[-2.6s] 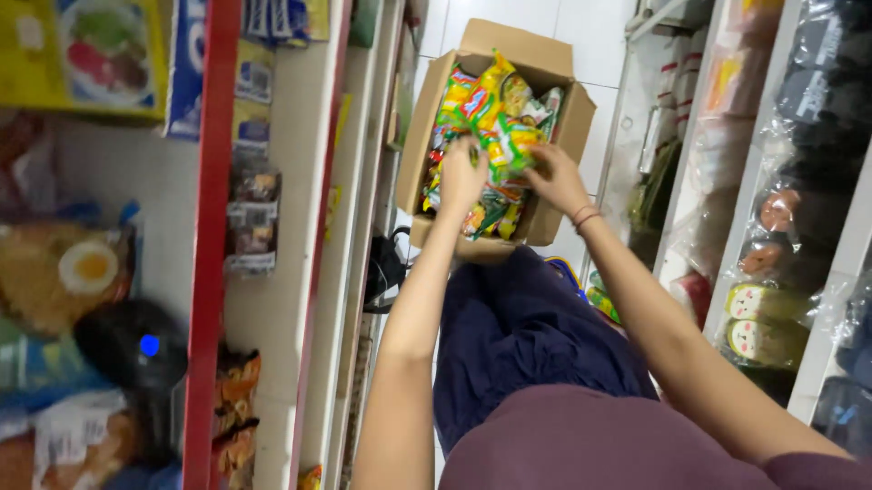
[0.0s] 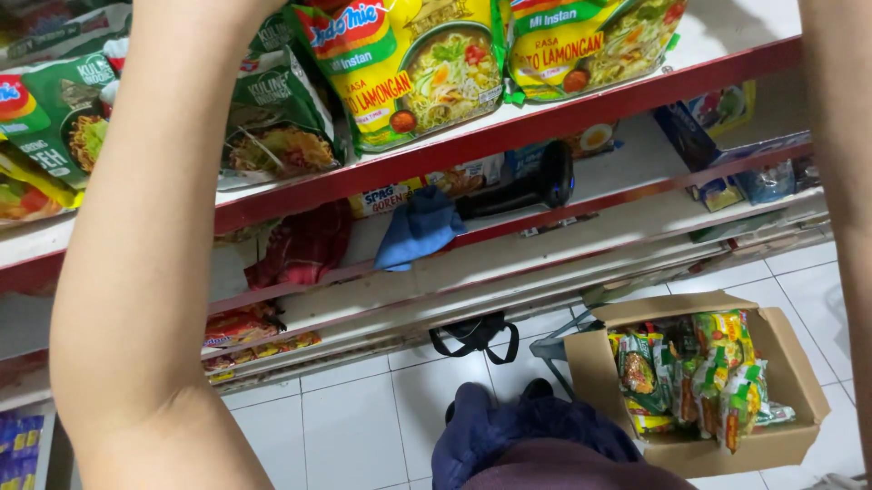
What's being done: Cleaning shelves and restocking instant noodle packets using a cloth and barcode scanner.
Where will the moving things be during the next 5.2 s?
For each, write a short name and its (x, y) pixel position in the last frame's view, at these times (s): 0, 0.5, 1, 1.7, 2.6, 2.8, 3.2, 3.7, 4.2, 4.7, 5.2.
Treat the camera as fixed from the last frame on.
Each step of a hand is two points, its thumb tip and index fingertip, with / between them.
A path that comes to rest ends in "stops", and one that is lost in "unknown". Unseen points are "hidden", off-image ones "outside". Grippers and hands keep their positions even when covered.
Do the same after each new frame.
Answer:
yellow-green instant noodle packet: hidden hidden hidden (737, 341) (742, 332) (746, 343) (665, 310) (575, 312) (542, 295) (500, 296) (442, 354)
blue cloth: (418, 227) (418, 227) (418, 227) (418, 227) (418, 227) (418, 227) (418, 227) (386, 207) (506, 307) (458, 309) (405, 321)

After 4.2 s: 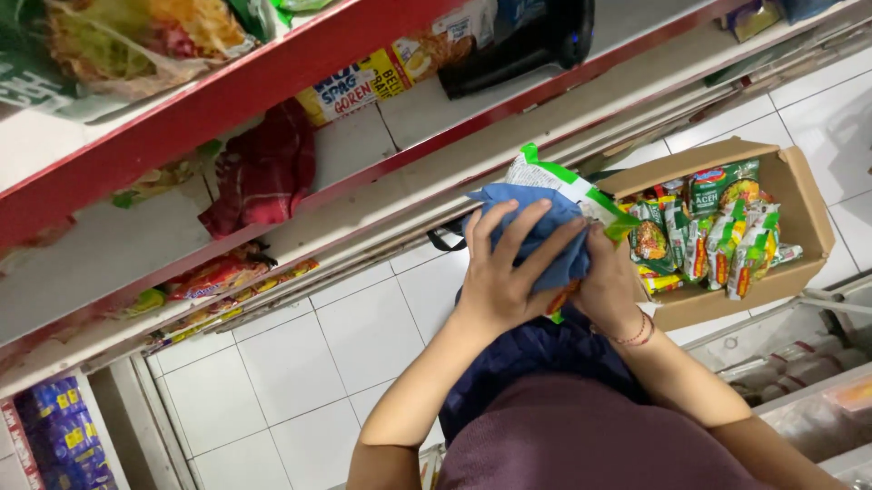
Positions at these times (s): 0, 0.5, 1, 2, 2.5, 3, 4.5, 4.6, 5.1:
yellow-green instant noodle packet: (572, 211) (522, 220) (469, 296) (447, 324) (467, 340) (522, 295) (450, 330) (466, 326) (460, 342)
blue cloth: (534, 231) (475, 247) (407, 280) (364, 359) (359, 373) (357, 378) (355, 452) (306, 448) (285, 413)
left hand: (575, 284)/(577, 230) (504, 265)/(487, 222) (452, 308)/(432, 273) (423, 384)/(406, 364) (418, 388)/(381, 348) (403, 387)/(380, 335) (424, 432)/(422, 414) (393, 433)/(382, 401) (390, 363)/(366, 338)
right hand: (582, 239)/(570, 211) (553, 232)/(534, 230) (489, 264)/(449, 247) (507, 296)/(459, 259) (504, 313)/(463, 291) (610, 279)/(543, 238) (503, 336)/(431, 240) (526, 326)/(439, 240) (447, 342)/(441, 309)

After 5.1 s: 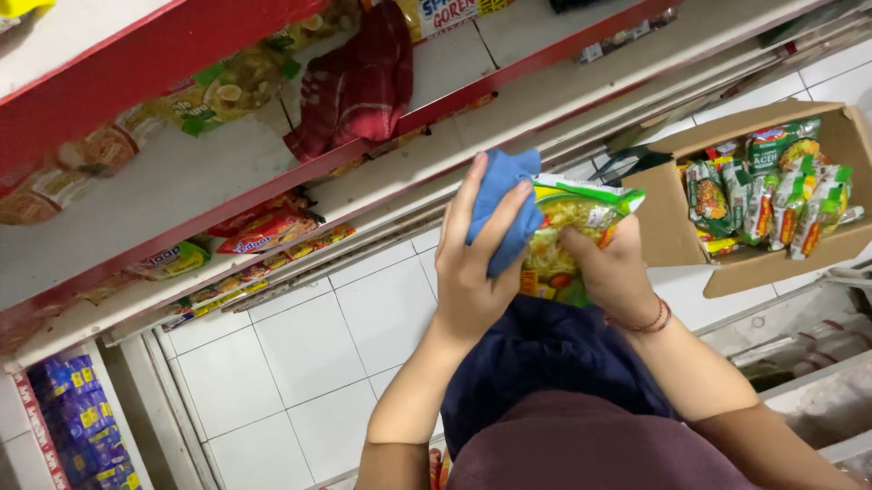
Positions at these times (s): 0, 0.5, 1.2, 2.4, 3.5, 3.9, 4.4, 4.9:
yellow-green instant noodle packet: (572, 234) (756, 110) (680, 113) (639, 107) (607, 134) (593, 109) (606, 189) (623, 195)
blue cloth: (503, 207) (533, 225) (512, 28) stops
dark red cloth: (354, 84) (354, 84) (395, 41) (626, 186) (626, 150) (662, 168) (444, 59) (377, 85)
left hand: (523, 235)/(521, 187) (543, 239)/(556, 195) (408, 58)/(352, 28) (656, 229)/(622, 160) (670, 193)/(625, 120) (714, 219)/(695, 136) (470, 76)/(414, 34) (611, 111)/(572, 17)
right hand: (558, 234)/(550, 201) (806, 108)/(767, 59) (742, 71)/(681, 68) (717, 69)/(628, 82) (651, 128)/(590, 132) (660, 124)/(597, 129) (659, 168)/(583, 158) (660, 174)/(640, 153)

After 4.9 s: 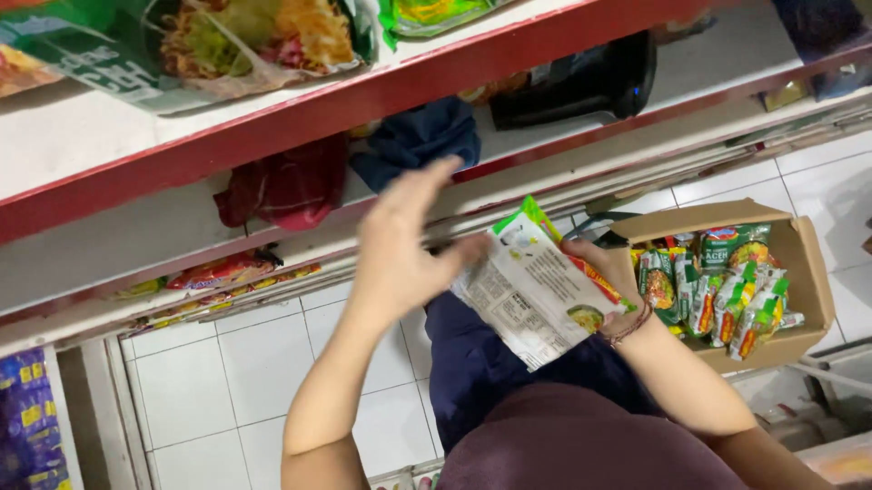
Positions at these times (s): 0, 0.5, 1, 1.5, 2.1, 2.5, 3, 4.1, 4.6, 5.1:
yellow-green instant noodle packet: (538, 286) (598, 250) (679, 215) (761, 181) (750, 178) (750, 177) (722, 183) hidden hidden hidden
black barcode scanner: (586, 84) (586, 84) (597, 62) (595, 114) (588, 292) (560, 105) (541, 93) stops
left hand: (479, 238)/(444, 154) (553, 195)/(547, 155) (591, 79)/(595, 39) (607, 160)/(588, 111) (588, 314)/(587, 270) (576, 151)/(548, 91) (647, 191)/(642, 100) unknown
right hand: (570, 274)/(561, 246) (645, 266)/(617, 225) (714, 243)/(707, 208) (799, 216)/(789, 174) (799, 211)/(772, 173) (792, 208)/(781, 163) (736, 233)/(745, 197) unknown

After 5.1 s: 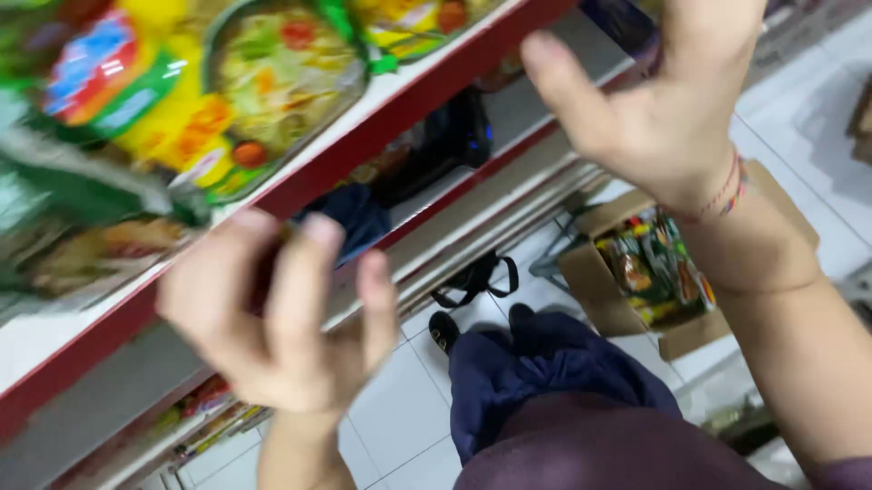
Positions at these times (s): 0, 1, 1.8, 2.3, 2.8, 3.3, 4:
yellow-green instant noodle packet: hidden (737, 294) (732, 284) (623, 218) (628, 221) (620, 204) (629, 202)
black barcode scanner: (439, 143) (439, 143) (439, 143) (439, 143) (455, 148) (492, 200) (500, 192)
left hand: (393, 272)/(361, 245) (733, 310)/(711, 296) (682, 272)/(684, 270) (614, 252)/(597, 221) (469, 186)/(449, 150) (513, 247)/(490, 215) (517, 245)/(476, 204)

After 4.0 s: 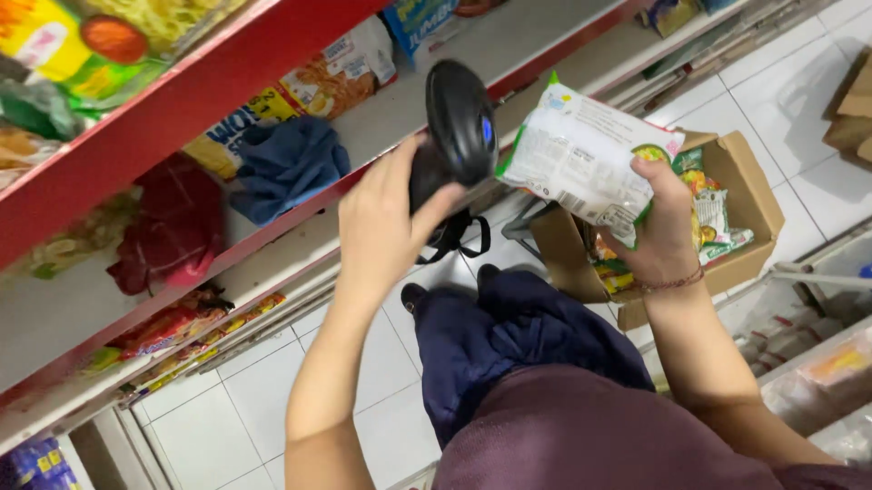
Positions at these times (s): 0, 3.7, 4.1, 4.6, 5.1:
yellow-green instant noodle packet: hidden (752, 232) (664, 230) (658, 215) (670, 204)
black barcode scanner: (454, 133) (390, 56) stops
left hand: (459, 195)/(419, 144) (642, 204)/(652, 180) (667, 231)/(668, 193) (682, 229)/(667, 225) (647, 213)/(631, 198)

